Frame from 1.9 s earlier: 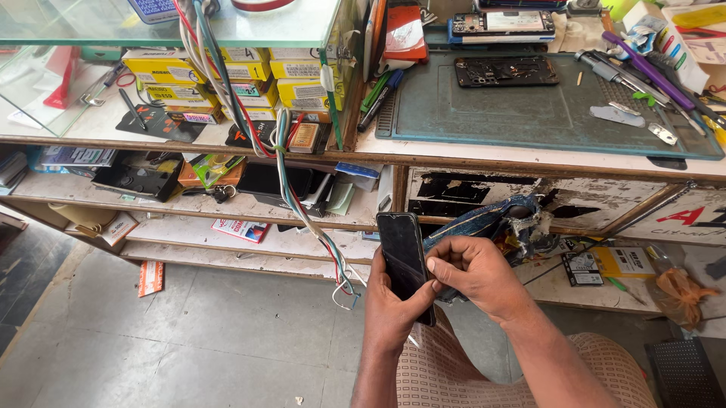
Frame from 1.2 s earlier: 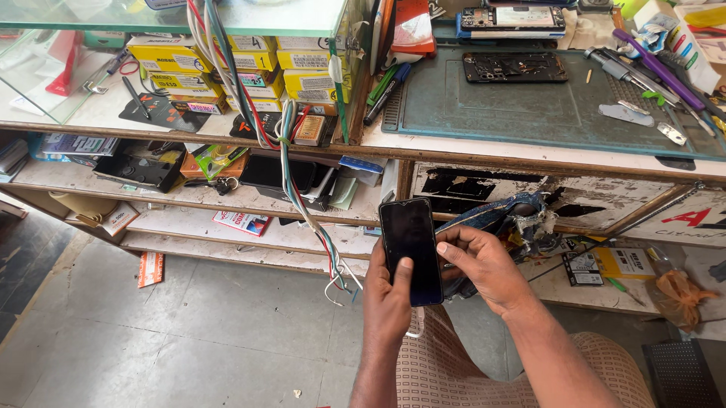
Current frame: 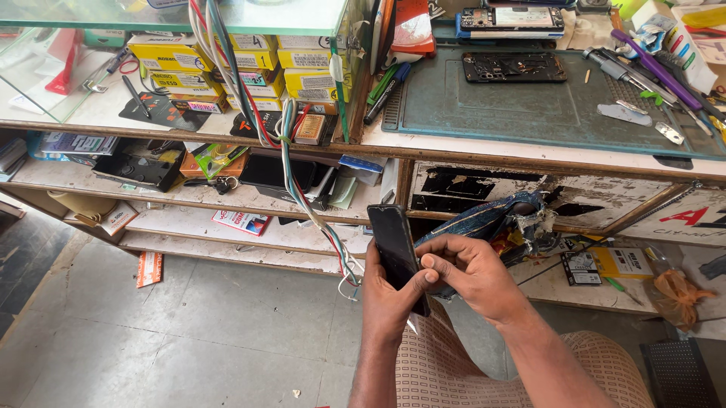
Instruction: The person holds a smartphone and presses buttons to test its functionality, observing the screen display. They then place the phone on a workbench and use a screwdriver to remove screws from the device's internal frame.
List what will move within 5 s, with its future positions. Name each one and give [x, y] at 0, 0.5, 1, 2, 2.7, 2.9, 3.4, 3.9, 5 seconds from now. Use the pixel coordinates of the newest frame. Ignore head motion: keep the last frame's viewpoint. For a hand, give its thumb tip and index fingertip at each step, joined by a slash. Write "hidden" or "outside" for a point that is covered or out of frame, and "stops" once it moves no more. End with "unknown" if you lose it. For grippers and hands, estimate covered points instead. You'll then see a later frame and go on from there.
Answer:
black Vivo smartphone with open back: [398, 258] [384, 270] [349, 267] [309, 287] [306, 286] [306, 286] [314, 280] [359, 246] [383, 245]
white charging cable: [412, 325] [423, 348] [399, 311] [386, 298] [377, 298] [378, 298] [381, 296] [396, 315] [398, 322]
left hand: [435, 270]/[401, 236] [373, 277]/[407, 228] [350, 271]/[356, 223] [305, 291]/[308, 240] [299, 292]/[305, 238] [305, 292]/[305, 238] [318, 282]/[317, 236] [394, 253]/[349, 234] [353, 254]/[366, 229]
right hand: [425, 260]/[417, 252] [420, 268]/[412, 263] [398, 298]/[404, 292] [376, 304]/[378, 297] [379, 307]/[373, 292] [380, 306]/[374, 291] [384, 305]/[383, 296] [401, 279]/[392, 260] [413, 264]/[410, 254]

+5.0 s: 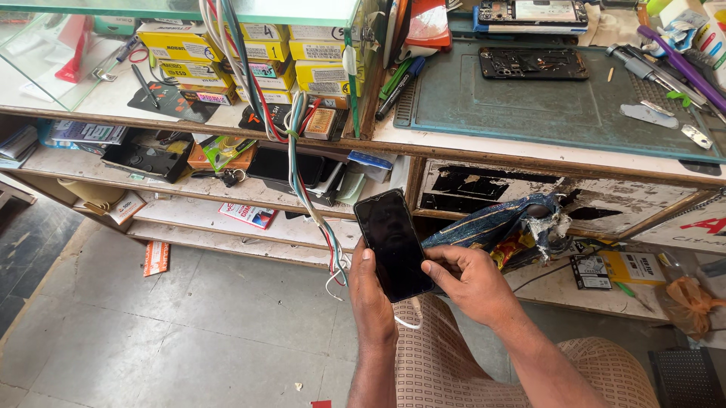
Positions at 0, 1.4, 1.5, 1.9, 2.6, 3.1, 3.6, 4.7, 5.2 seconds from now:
black Vivo smartphone with open back: [394, 245] [394, 245] [393, 245] [392, 246] [389, 248] [386, 251] [387, 254] stops
left hand: [364, 253]/[377, 228] [359, 252]/[377, 229] [359, 252]/[376, 229] [358, 250]/[379, 229] [386, 254]/[372, 231] [414, 256]/[380, 234] [414, 258]/[384, 234] [410, 260]/[390, 240] [409, 260]/[388, 240]
right hand: [424, 265]/[420, 255] [423, 268]/[420, 259] [424, 268]/[421, 261] [423, 268]/[420, 261] [419, 274]/[414, 267] [418, 281]/[413, 277] [412, 288]/[411, 281] [409, 293]/[408, 281] [407, 294]/[407, 280]

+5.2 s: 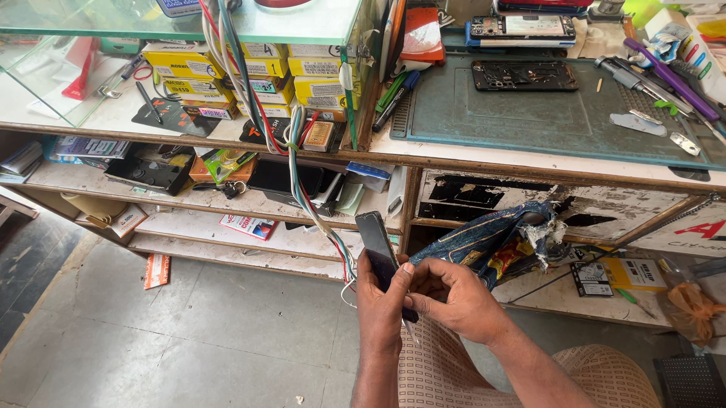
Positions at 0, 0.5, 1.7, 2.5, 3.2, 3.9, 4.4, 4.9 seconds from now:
black Vivo smartphone with open back: [385, 264] [385, 265] [386, 264] [385, 262] [386, 261] [395, 254] stops
left hand: [408, 267]/[387, 248] [409, 268]/[388, 248] [409, 266]/[388, 249] [408, 264]/[382, 244] [415, 265]/[386, 241] [406, 266]/[376, 241] [405, 273]/[376, 241] [401, 281]/[375, 242]
right hand: [406, 300]/[407, 287] [406, 300]/[407, 289] [408, 298]/[408, 286] [410, 296]/[407, 283] [413, 292]/[409, 283] [422, 276]/[418, 272] stops

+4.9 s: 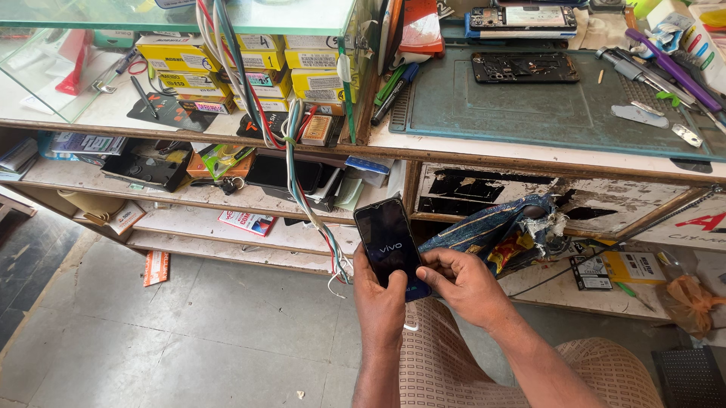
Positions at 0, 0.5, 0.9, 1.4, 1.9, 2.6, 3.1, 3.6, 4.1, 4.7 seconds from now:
black Vivo smartphone with open back: [392, 250] [392, 250] [391, 251] [392, 251] [389, 252] [389, 253] [397, 252] [402, 248] [407, 249] [412, 251]
left hand: [398, 277]/[372, 238] [398, 270]/[371, 237] [400, 266]/[374, 236] [404, 259]/[377, 237] [412, 258]/[380, 237] [417, 261]/[378, 234] [413, 257]/[383, 235] [408, 262]/[382, 230] [406, 262]/[386, 231] [355, 259]/[387, 230]
right hand: [420, 274]/[416, 270] [417, 273]/[414, 270] [418, 273]/[414, 270] [416, 276]/[415, 273] [417, 278]/[412, 273] [417, 279]/[414, 277] [423, 275]/[418, 269] [429, 265]/[425, 257] [432, 264]/[428, 259] [439, 258]/[436, 252]

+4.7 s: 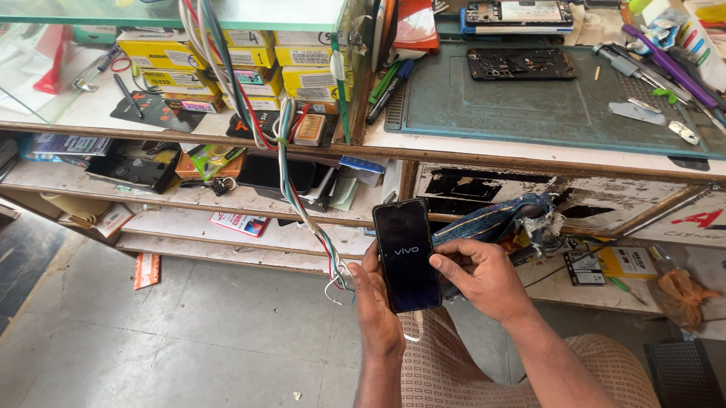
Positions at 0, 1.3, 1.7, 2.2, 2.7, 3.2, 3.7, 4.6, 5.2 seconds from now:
left hand: [348, 266]/[382, 234] [361, 261]/[379, 238] [361, 261]/[382, 238] [359, 262]/[384, 236] [361, 262]/[384, 238] [366, 261]/[384, 238] [368, 260]/[385, 238] [404, 267]/[384, 238] [402, 269]/[383, 238]

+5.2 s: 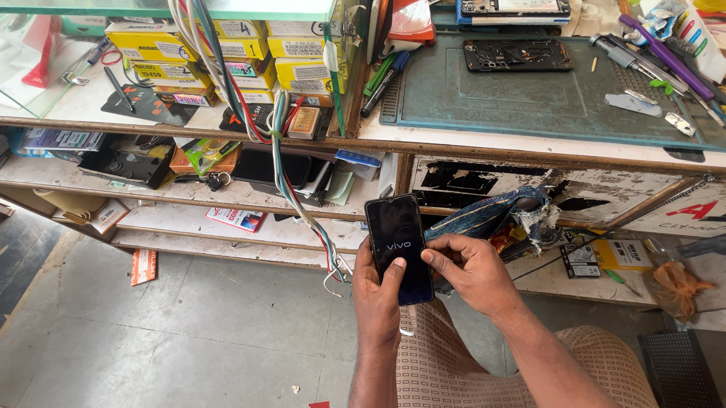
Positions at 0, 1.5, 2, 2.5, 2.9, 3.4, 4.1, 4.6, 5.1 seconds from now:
black Vivo smartphone with open back: [399, 249] [341, 237] [344, 238] [346, 239] [354, 228] [434, 247] [559, 66] [623, 213] [584, 244]
white charging cable: [406, 332] [393, 280] [403, 283] [397, 286] [397, 318] [332, 284] [332, 284] hidden hidden
left hand: [400, 262]/[381, 231] [353, 250]/[335, 235] [356, 250]/[338, 234] [355, 251]/[340, 235] [364, 244]/[342, 220] [436, 264]/[419, 225] [534, 327]/[530, 299] [519, 306]/[514, 287] [523, 303]/[517, 285]
right hand: [426, 256]/[422, 252] [389, 280]/[396, 266] [394, 281]/[403, 277] [392, 285]/[401, 281] [392, 323]/[391, 309] [448, 281]/[450, 259] [585, 82]/[591, 56] [703, 286]/[711, 230] [652, 287]/[627, 246]

